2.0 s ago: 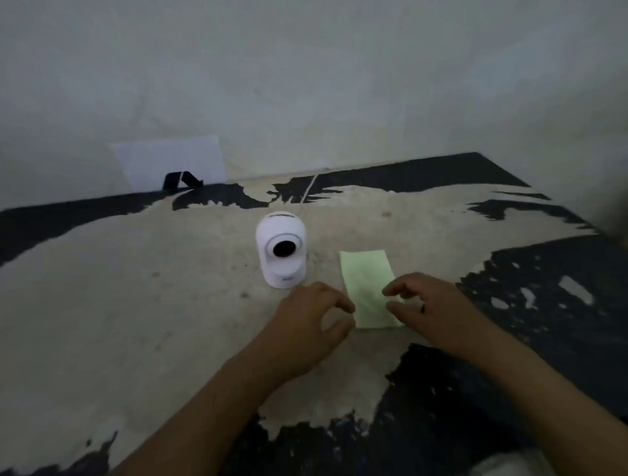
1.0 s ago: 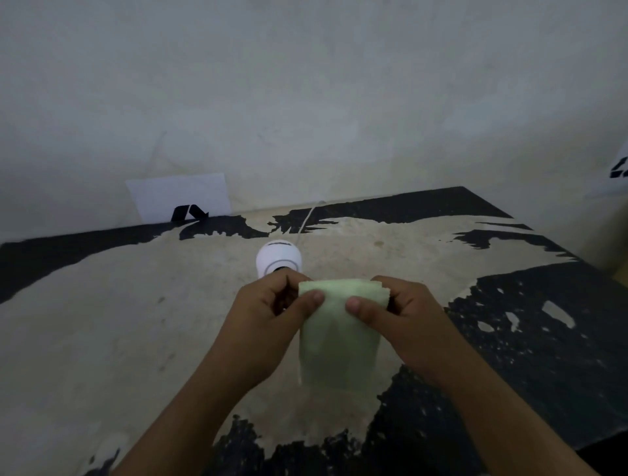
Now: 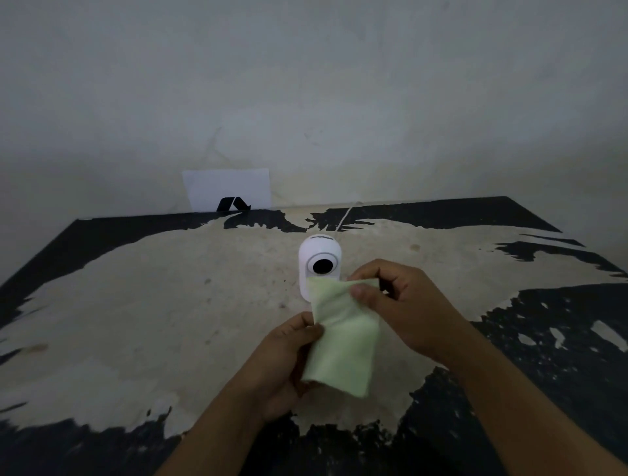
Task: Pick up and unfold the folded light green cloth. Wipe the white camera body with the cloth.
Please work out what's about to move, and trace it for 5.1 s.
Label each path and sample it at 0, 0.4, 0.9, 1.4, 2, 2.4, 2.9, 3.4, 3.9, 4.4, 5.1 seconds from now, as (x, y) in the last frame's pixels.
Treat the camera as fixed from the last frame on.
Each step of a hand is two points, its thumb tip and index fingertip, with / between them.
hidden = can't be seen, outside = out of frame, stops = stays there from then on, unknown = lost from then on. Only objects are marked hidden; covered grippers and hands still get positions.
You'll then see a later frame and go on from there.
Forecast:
light green cloth: (344, 334) (327, 333) (347, 318) (346, 282) (342, 272) (337, 249) (333, 247) (343, 268) (337, 289) (267, 276) (305, 249)
left hand: (323, 326)/(339, 325) (313, 313)/(329, 311) (312, 282)/(310, 286) (333, 302)/(308, 257) (332, 297)/(309, 257) (331, 297)/(307, 259) (331, 299)/(307, 258) (331, 301)/(308, 257) (298, 285)/(289, 256) (263, 268)/(270, 264) (304, 257)/(300, 236)
right hand: (353, 288)/(347, 292) (354, 369)/(340, 311) (355, 298)/(360, 305) (341, 270)/(337, 263) (327, 270)/(329, 256) (332, 262)/(339, 234) (335, 259)/(336, 235) (337, 260)/(328, 247) (348, 280)/(331, 275) (350, 239)/(345, 231) (337, 243)/(327, 247)

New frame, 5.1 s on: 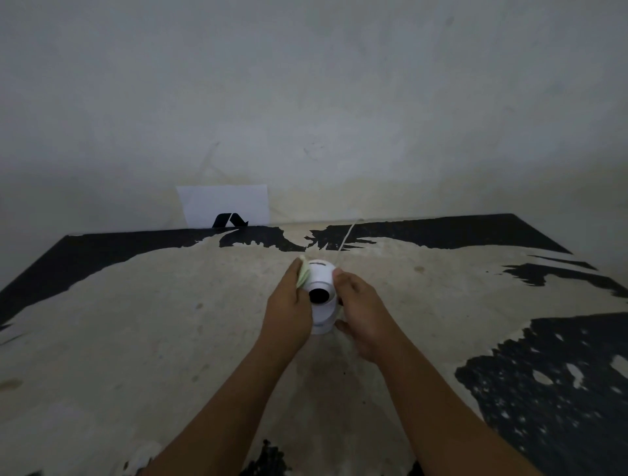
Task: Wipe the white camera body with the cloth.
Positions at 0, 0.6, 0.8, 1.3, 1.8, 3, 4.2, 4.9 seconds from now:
light green cloth: (303, 275) (306, 274) (296, 291) (299, 290) (316, 325) (298, 274) (298, 278) (346, 302)
left hand: (301, 284)/(298, 261) (305, 288)/(296, 262) (308, 302)/(302, 286) (301, 308)/(294, 275) (298, 308)/(316, 307) (330, 322)/(300, 285) (322, 312)/(301, 286) (329, 325)/(300, 285)
right hand: (338, 270)/(327, 273) (338, 271)/(328, 273) (338, 270)/(329, 272) (337, 271)/(328, 272) (352, 259)/(340, 256) (283, 277)/(291, 266) (274, 285)/(297, 257) (331, 291)/(332, 281)

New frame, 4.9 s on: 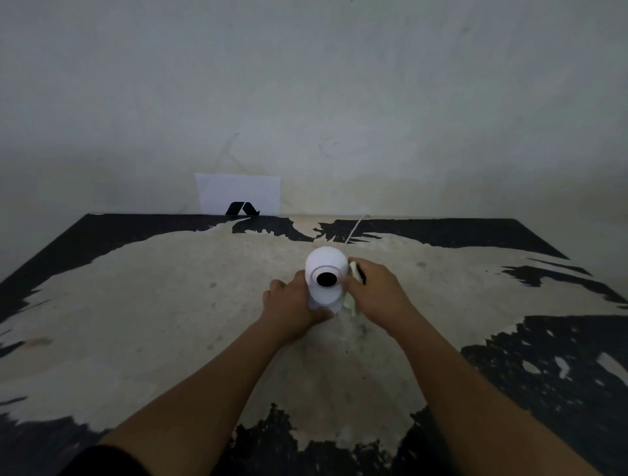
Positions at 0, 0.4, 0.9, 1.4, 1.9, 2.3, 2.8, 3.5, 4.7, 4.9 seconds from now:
light green cloth: (352, 287) (346, 322) (318, 295) (339, 308) (326, 313) (344, 312) (335, 311) (323, 312) (304, 309) (324, 316)
left hand: (334, 308)/(309, 271) (306, 293)/(308, 284) (306, 280)/(307, 278) (337, 287)/(307, 275) (325, 293)/(305, 279) (340, 295)/(308, 276) (334, 294)/(308, 278) (311, 302)/(305, 309) (308, 249)/(320, 244) (311, 256)/(320, 245)
right hand: (339, 276)/(340, 267) (349, 299)/(337, 298) (344, 244)/(339, 241) (339, 251)/(336, 250) (337, 251)/(334, 249) (338, 251)/(335, 247) (338, 252)/(336, 248) (337, 270)/(357, 245) (310, 308)/(345, 268) (325, 310)/(351, 270)

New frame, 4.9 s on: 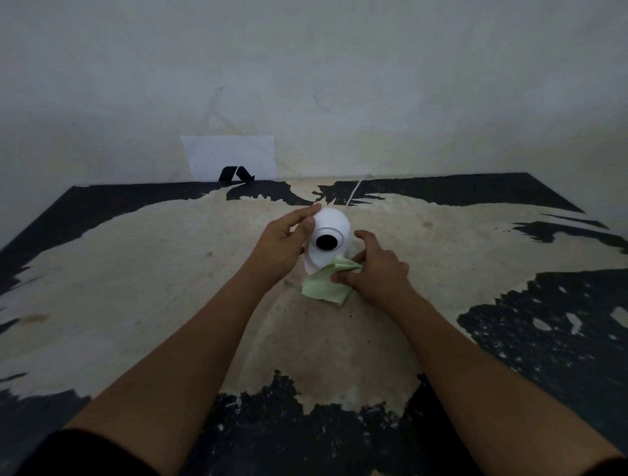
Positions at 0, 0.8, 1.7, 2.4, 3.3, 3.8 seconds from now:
light green cloth: (327, 282) (328, 282) (347, 265) (321, 236) (317, 241) (325, 248)
left hand: (310, 219)/(319, 207) (307, 219)/(319, 208) (309, 214)/(312, 199) (310, 232)/(308, 231) (308, 234)/(310, 217) (324, 242)/(312, 215)
right hand: (327, 275)/(353, 233) (331, 272)/(359, 242) (356, 252)/(358, 265) (348, 210)/(336, 211) (336, 209)/(336, 216) (337, 208)/(337, 214)

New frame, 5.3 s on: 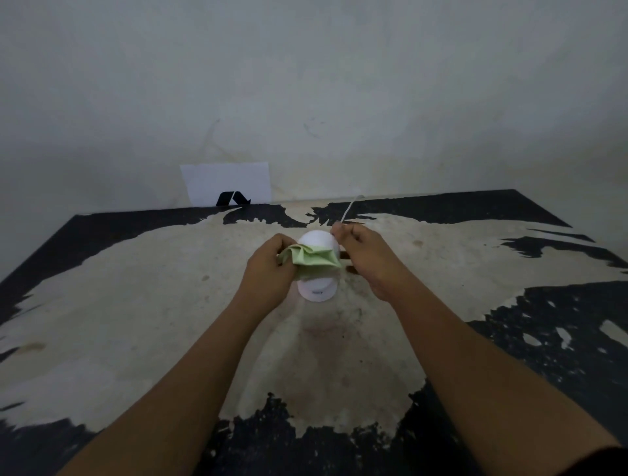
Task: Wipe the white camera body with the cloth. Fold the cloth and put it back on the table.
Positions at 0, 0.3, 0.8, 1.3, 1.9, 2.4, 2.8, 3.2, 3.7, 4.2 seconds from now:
light green cloth: (312, 258) (331, 226) (334, 223) (328, 228) (321, 234) (324, 226) (294, 270) (293, 284) (342, 278) (388, 299)
left hand: (292, 257)/(299, 257) (316, 223)/(317, 229) (309, 235)/(301, 220) (307, 236)/(297, 220) (311, 237)/(317, 220) (321, 215)/(327, 234) (294, 241)/(314, 262) (280, 270)/(295, 271) (324, 278)/(348, 277) (374, 292)/(383, 299)
right hand: (332, 223)/(327, 237) (332, 240)/(329, 219) (337, 233)/(330, 219) (340, 223)/(316, 249) (340, 202)/(329, 205) (330, 236)/(343, 233) (333, 235)/(330, 249) (332, 237)/(340, 245) (332, 326)/(343, 288) (392, 306)/(382, 298)

